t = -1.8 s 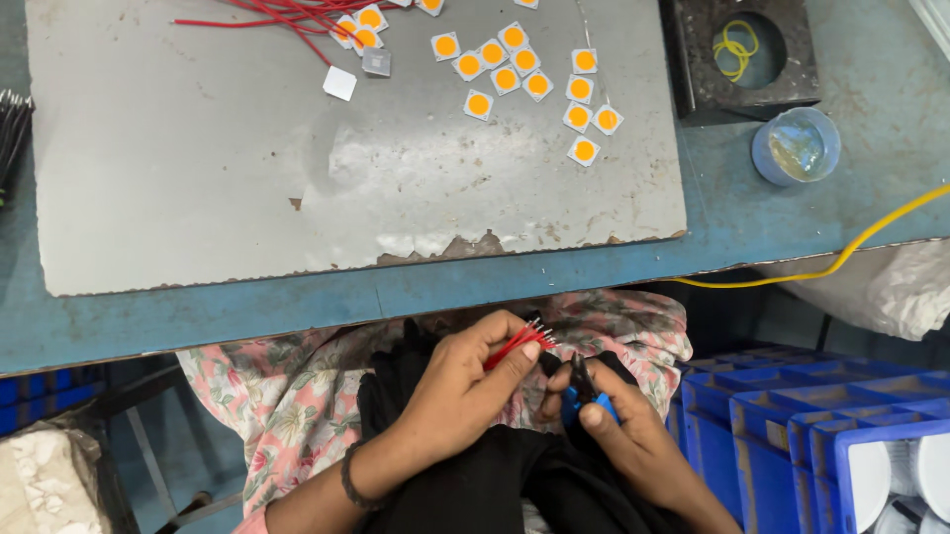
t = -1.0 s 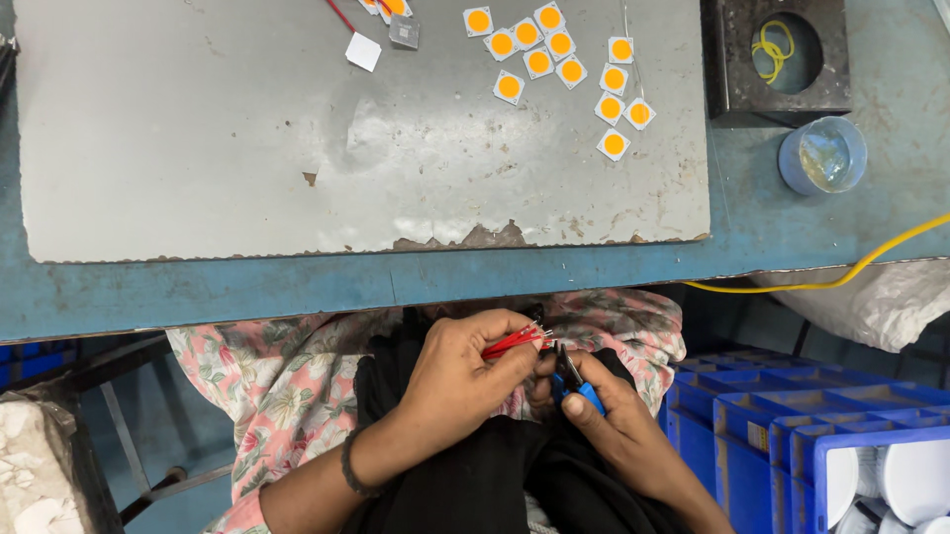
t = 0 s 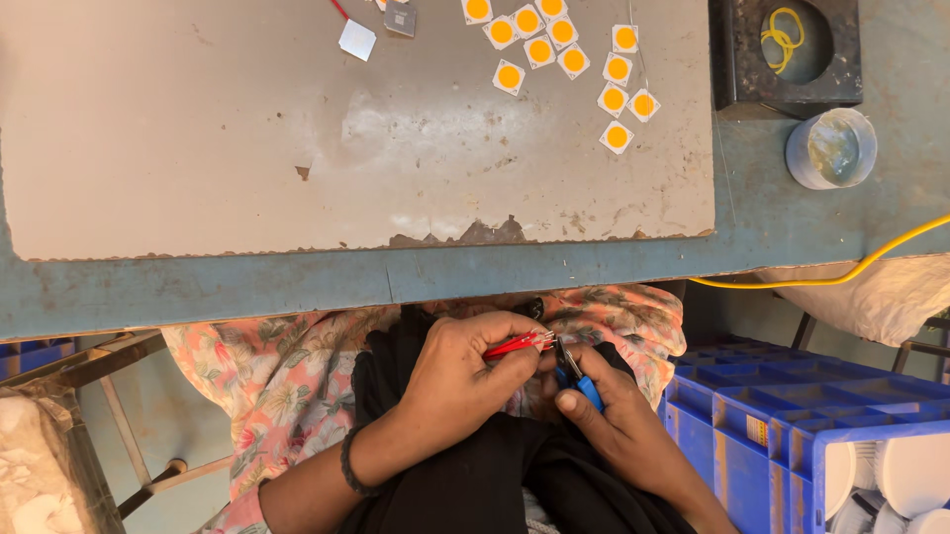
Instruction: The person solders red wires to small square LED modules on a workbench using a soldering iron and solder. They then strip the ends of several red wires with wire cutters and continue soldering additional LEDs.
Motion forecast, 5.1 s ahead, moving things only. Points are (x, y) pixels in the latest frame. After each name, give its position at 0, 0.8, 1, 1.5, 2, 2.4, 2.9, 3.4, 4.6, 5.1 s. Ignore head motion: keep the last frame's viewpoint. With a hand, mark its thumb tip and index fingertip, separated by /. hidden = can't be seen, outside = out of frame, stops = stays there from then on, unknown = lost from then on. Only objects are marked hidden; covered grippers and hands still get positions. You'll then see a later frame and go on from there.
left hand: (533, 349)/(543, 335) (546, 352)/(549, 343) (546, 352)/(549, 341) (542, 352)/(546, 346) (543, 354)/(546, 350) (542, 352)/(545, 348) (542, 353)/(546, 350) (539, 358)/(544, 353) (541, 357)/(544, 349) (542, 364)/(545, 364)
right hand: (555, 395)/(543, 365) (579, 393)/(562, 368) (572, 409)/(556, 377) (569, 406)/(561, 359) (564, 411)/(561, 360) (561, 409)/(561, 361) (559, 406)/(560, 368) (556, 415)/(558, 370) (551, 409)/(559, 370) (563, 434)/(556, 380)

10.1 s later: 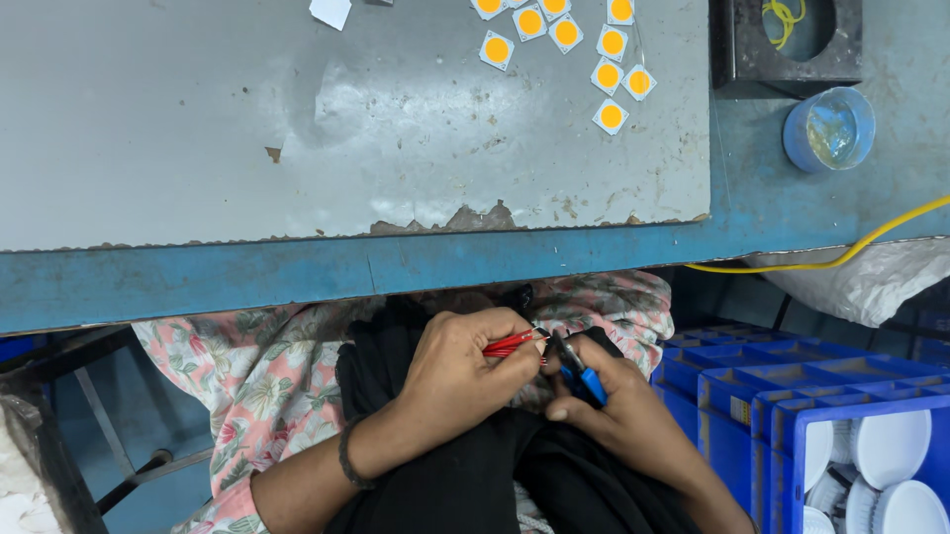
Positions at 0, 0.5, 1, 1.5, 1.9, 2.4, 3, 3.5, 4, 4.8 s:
bundle of red wires: (508, 344) (524, 340) (520, 342) (521, 341) (522, 337) (522, 338) (519, 340) (522, 340) (523, 342) (535, 338)
blue-handled wire cutters: (577, 372) (593, 369) (583, 376) (632, 365) (618, 370) (613, 373) (582, 372) (582, 371) (580, 368) (597, 369)
left hand: (531, 348)/(528, 351) (534, 342)/(532, 321) (534, 342)/(533, 343) (534, 341)/(526, 339) (534, 340)/(526, 338) (535, 339)/(527, 336) (532, 342)/(533, 331) stops
right hand: (543, 409)/(551, 371) (560, 405)/(561, 370) (553, 417)/(553, 372) (589, 393)/(605, 342) (571, 402)/(590, 354) (569, 403)/(587, 359) (555, 411)/(550, 370) (549, 413)/(556, 378) (547, 406)/(554, 370) (560, 404)/(565, 365)

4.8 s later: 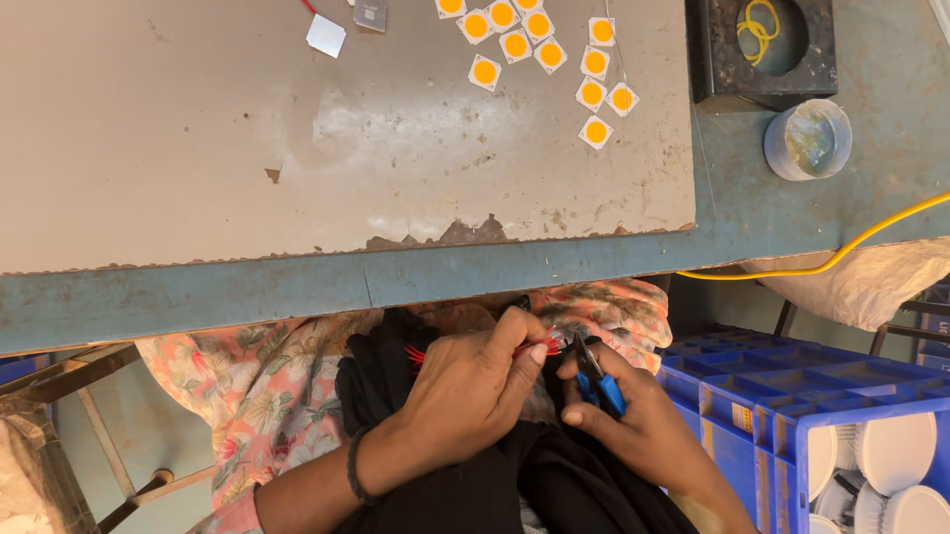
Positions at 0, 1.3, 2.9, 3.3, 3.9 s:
bundle of red wires: (531, 349) (529, 361) (494, 330) (489, 345) (571, 315)
blue-handled wire cutters: (595, 378) (585, 384) hidden outside outside
left hand: (538, 352)/(532, 340) (537, 359)/(538, 344) (473, 337)/(464, 355) (468, 350)/(480, 367) (557, 334)/(567, 331)

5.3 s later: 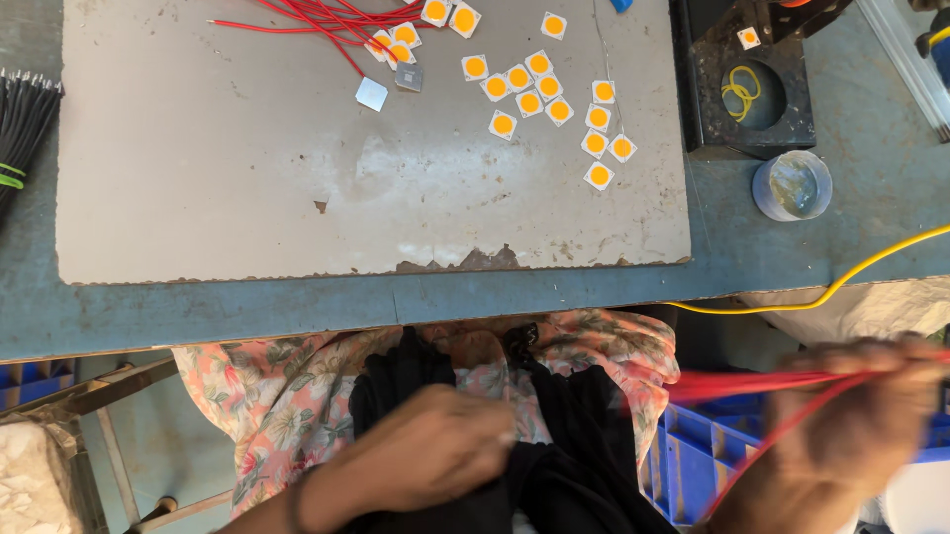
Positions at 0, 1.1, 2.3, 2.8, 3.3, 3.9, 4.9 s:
bundle of red wires: (802, 381) (712, 376) (655, 358) (610, 343) (604, 342) (605, 341) (595, 345)
left hand: (490, 453)/(467, 446) (677, 389)/(655, 387) (637, 376)/(638, 372) (597, 356)/(605, 357) (590, 355)/(594, 372) (590, 356)/(595, 368) (584, 356)/(589, 361)
right hand: (910, 385)/(888, 383) (702, 377)/(705, 359) (659, 358)/(667, 334) (606, 368)/(642, 308) (603, 345)/(589, 329) (609, 347)/(589, 329) (599, 354)/(581, 335)

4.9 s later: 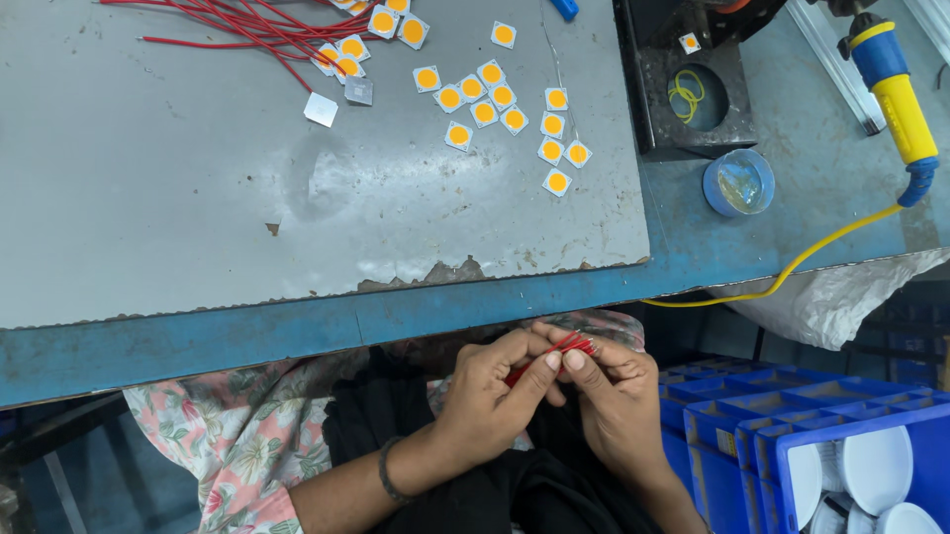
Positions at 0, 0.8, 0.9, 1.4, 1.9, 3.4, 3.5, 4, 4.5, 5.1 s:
bundle of red wires: (566, 347) (567, 345) (567, 343) (565, 344) (565, 343) (574, 381) (578, 375) (578, 380) (567, 382) (406, 74)
left hand: (555, 359)/(561, 363) (559, 357)/(565, 352) (557, 355)/(566, 344) (560, 358)/(572, 354) (562, 359)/(571, 354) (594, 396)/(589, 394) (585, 382)/(595, 369) (581, 393)/(573, 387) (567, 391)/(552, 391) (392, 92)/(379, 98)
right hand: (571, 355)/(553, 337) (572, 349)/(562, 326) (574, 354)/(560, 326) (582, 348)/(564, 335) (580, 349)/(566, 336) (605, 361)/(607, 364) (607, 366)/(611, 360) (595, 376)/(596, 364) (586, 373)/(590, 355) (430, 180)/(418, 83)

